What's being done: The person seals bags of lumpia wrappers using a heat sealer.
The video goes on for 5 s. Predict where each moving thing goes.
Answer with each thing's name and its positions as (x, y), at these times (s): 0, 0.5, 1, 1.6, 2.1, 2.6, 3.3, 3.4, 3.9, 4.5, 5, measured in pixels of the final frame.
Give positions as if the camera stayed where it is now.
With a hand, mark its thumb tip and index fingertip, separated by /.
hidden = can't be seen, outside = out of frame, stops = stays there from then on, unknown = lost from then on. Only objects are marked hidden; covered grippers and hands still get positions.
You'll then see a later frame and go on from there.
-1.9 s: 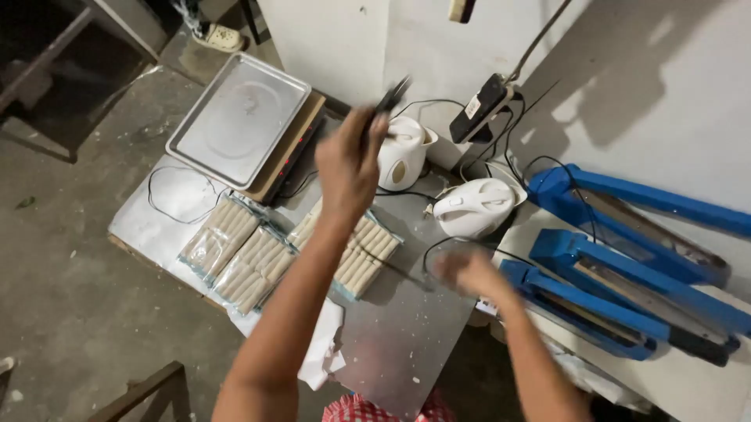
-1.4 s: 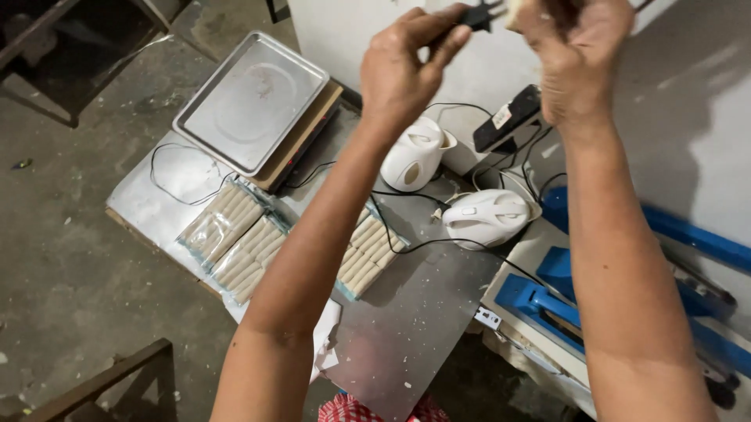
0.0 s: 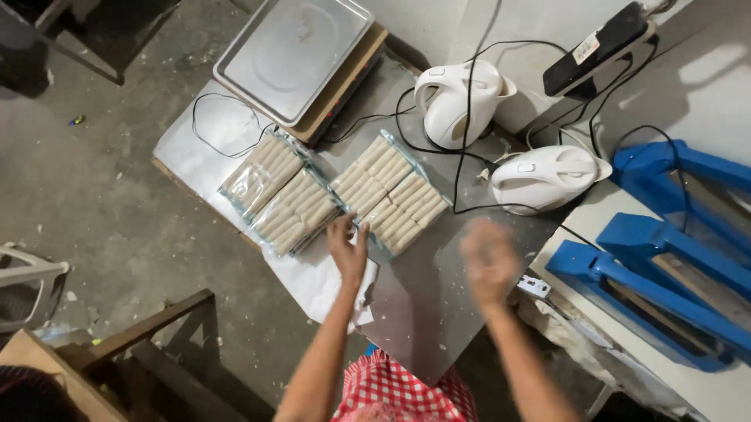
clear bag of lumpia rolls: (405, 215) (405, 215) (403, 219) (397, 255) (448, 297) outside outside outside outside outside outside
left hand: (362, 223)/(351, 214) (384, 236)/(353, 229) (406, 251)/(400, 263) (394, 268)/(388, 269) (439, 313)/(443, 296) outside outside outside outside outside outside
right hand: (468, 236)/(471, 227) (388, 257)/(393, 233) (382, 222)/(380, 201) (407, 263)/(419, 241) (446, 303)/(445, 287) outside outside outside outside outside outside

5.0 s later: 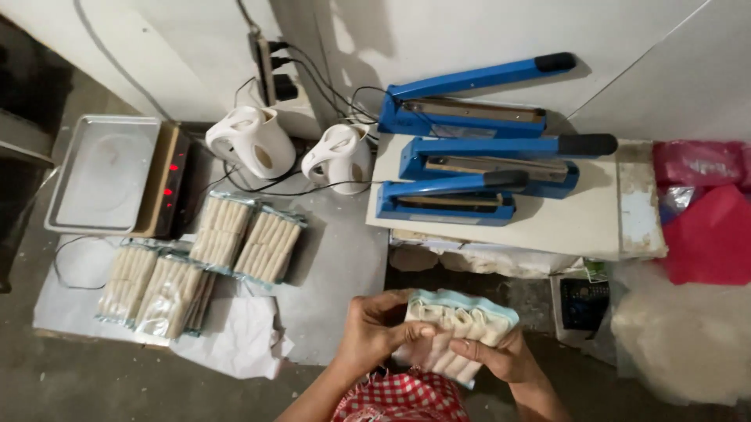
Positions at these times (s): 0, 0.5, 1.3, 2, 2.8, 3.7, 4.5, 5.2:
small blue heat sealer: (447, 198) (447, 198) (447, 198) (447, 198) (444, 210) (440, 212) (436, 217) (431, 219)
clear bag of lumpia rolls: (455, 335) (527, 266) (460, 237) (462, 240) (457, 254) (459, 249) (462, 254) (463, 259)
left hand: (433, 334)/(426, 288) (504, 245)/(497, 240) (446, 221)/(446, 218) (490, 250)/(485, 218) (462, 190)/(452, 195) (460, 190)/(449, 198) (462, 186)/(447, 199) (454, 183)/(443, 194)
right hand: (455, 341)/(447, 310) (516, 284)/(502, 221) (454, 244)/(451, 232) (449, 239)/(449, 230) (450, 247)/(447, 244) (451, 245)/(448, 244) (457, 252)/(454, 249) (461, 257)/(457, 252)

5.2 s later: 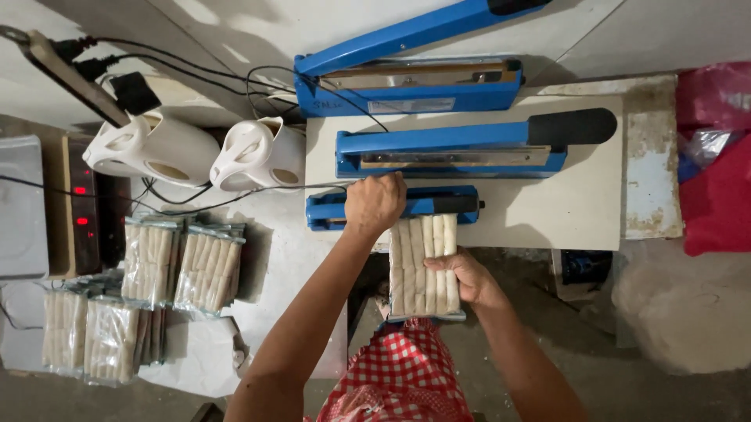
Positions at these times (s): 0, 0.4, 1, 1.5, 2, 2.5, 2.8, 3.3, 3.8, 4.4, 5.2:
small blue heat sealer: (393, 206) (396, 201) (397, 205) (411, 202) (397, 202) stops
clear bag of lumpia rolls: (424, 265) (426, 263) (426, 262) (435, 263) (307, 288) (275, 266) stops
clear bag of lumpia rolls: (209, 270) (209, 270) (209, 270) (209, 270) (209, 270) (203, 271) (210, 286) (173, 336) (347, 337) (401, 282) (400, 279)
left hand: (401, 177)/(391, 191) (393, 169)/(382, 181) (401, 176)/(393, 189) (383, 208)/(376, 190) (229, 297)/(230, 310) (230, 302)/(234, 307) (224, 311)/(225, 313) (181, 352)/(180, 349) (338, 306)/(337, 299) (435, 274)/(439, 268) (403, 248)/(390, 250)
right hand: (420, 265)/(420, 252) (419, 269)/(419, 251) (419, 264)/(419, 249) (430, 269)/(432, 238) (292, 295)/(304, 278) (216, 303)/(207, 286) (205, 306)/(198, 277) (210, 342)/(203, 313) (370, 348)/(371, 316) (424, 303)/(426, 290) (408, 304)/(411, 273)

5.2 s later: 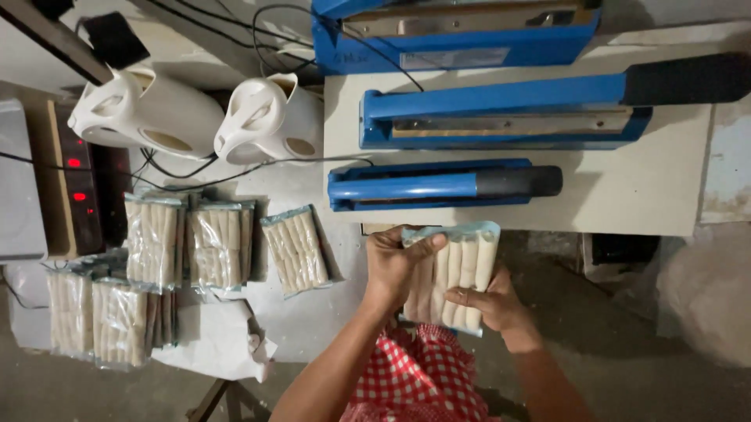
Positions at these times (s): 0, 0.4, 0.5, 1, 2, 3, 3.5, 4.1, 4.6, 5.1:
small blue heat sealer: (437, 185) (437, 185) (437, 185) (437, 185) (437, 185) (427, 186) (423, 187) (418, 184) (417, 179) (420, 177)
clear bag of lumpia rolls: (449, 277) (443, 245) (442, 244) (463, 263) (443, 254) (451, 252) (450, 253) (462, 255) (461, 252) (447, 252)
left hand: (451, 238)/(435, 240) (424, 245)/(425, 219) (465, 246)/(460, 208) (461, 262)/(459, 215) (478, 265)/(488, 249) (440, 151)/(423, 172) (437, 153)/(422, 171) (429, 146)/(412, 163) (429, 154)/(416, 164) (416, 150)/(407, 156)
right hand: (447, 298)/(451, 262) (444, 248)/(442, 229) (443, 243)/(440, 229) (447, 280)/(462, 273) (440, 274)/(439, 243) (444, 246)/(446, 235) (441, 248)/(443, 240) (450, 250)/(452, 235) (451, 249)/(454, 235) (436, 253)/(442, 239)

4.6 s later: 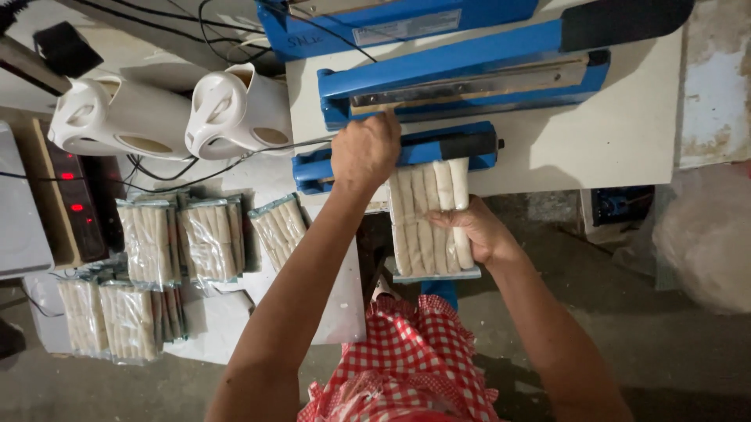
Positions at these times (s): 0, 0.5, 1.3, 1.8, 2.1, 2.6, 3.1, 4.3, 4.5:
small blue heat sealer: (397, 156) (399, 154) (401, 150) (403, 156) (402, 158) (402, 149) (415, 141) stops
clear bag of lumpia rolls: (432, 219) (418, 220) (413, 218) (429, 215) (429, 218) (431, 210) (320, 280) (273, 241) (273, 241)
clear bag of lumpia rolls: (211, 241) (211, 241) (211, 241) (211, 241) (211, 241) (211, 241) (211, 241) (218, 236) (227, 240)
left hand: (392, 126)/(383, 138) (379, 124)/(371, 132) (362, 101)/(368, 128) (382, 120)/(374, 140) (384, 121)/(377, 139) (352, 125)/(357, 120) (279, 284)/(250, 285) (213, 259)/(220, 263) (225, 263)/(230, 265)
right hand: (423, 218)/(426, 204) (408, 223)/(414, 209) (407, 221)/(411, 202) (419, 215)/(423, 199) (420, 215)/(423, 201) (429, 214)/(431, 190) (306, 289)/(326, 268) (240, 262)/(256, 247) (246, 271)/(263, 259)

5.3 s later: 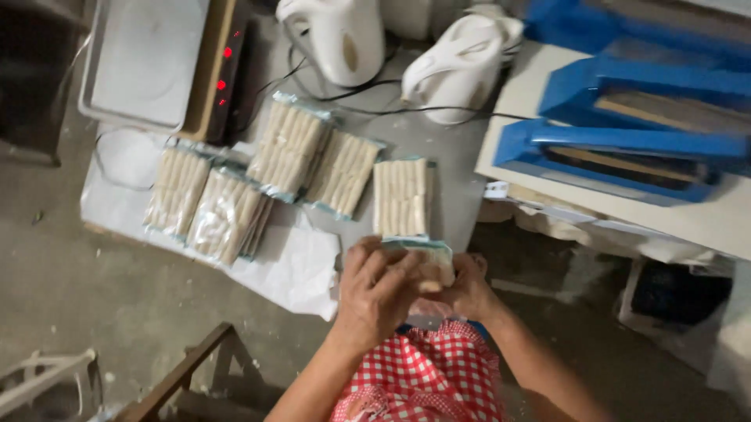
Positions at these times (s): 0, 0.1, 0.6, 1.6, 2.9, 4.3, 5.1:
small blue heat sealer: (610, 161) (610, 161) (610, 161) (610, 161) (610, 161) (610, 161) (587, 170)
clear bag of lumpia rolls: (420, 272) (455, 281) (565, 292) (635, 267) (608, 241) (650, 215) (610, 235)
left hand: (433, 279)/(426, 257) (481, 298)/(463, 269) (635, 293)/(626, 290) (630, 225)/(617, 209) (664, 215)/(657, 215) (698, 227)/(697, 176) (640, 138)/(610, 148)
right hand: (414, 298)/(435, 290) (439, 301)/(456, 303) (538, 312)/(545, 307) (585, 291)/(589, 263) (570, 261)/(573, 239) (606, 220)/(597, 208) (591, 231)/(581, 224)

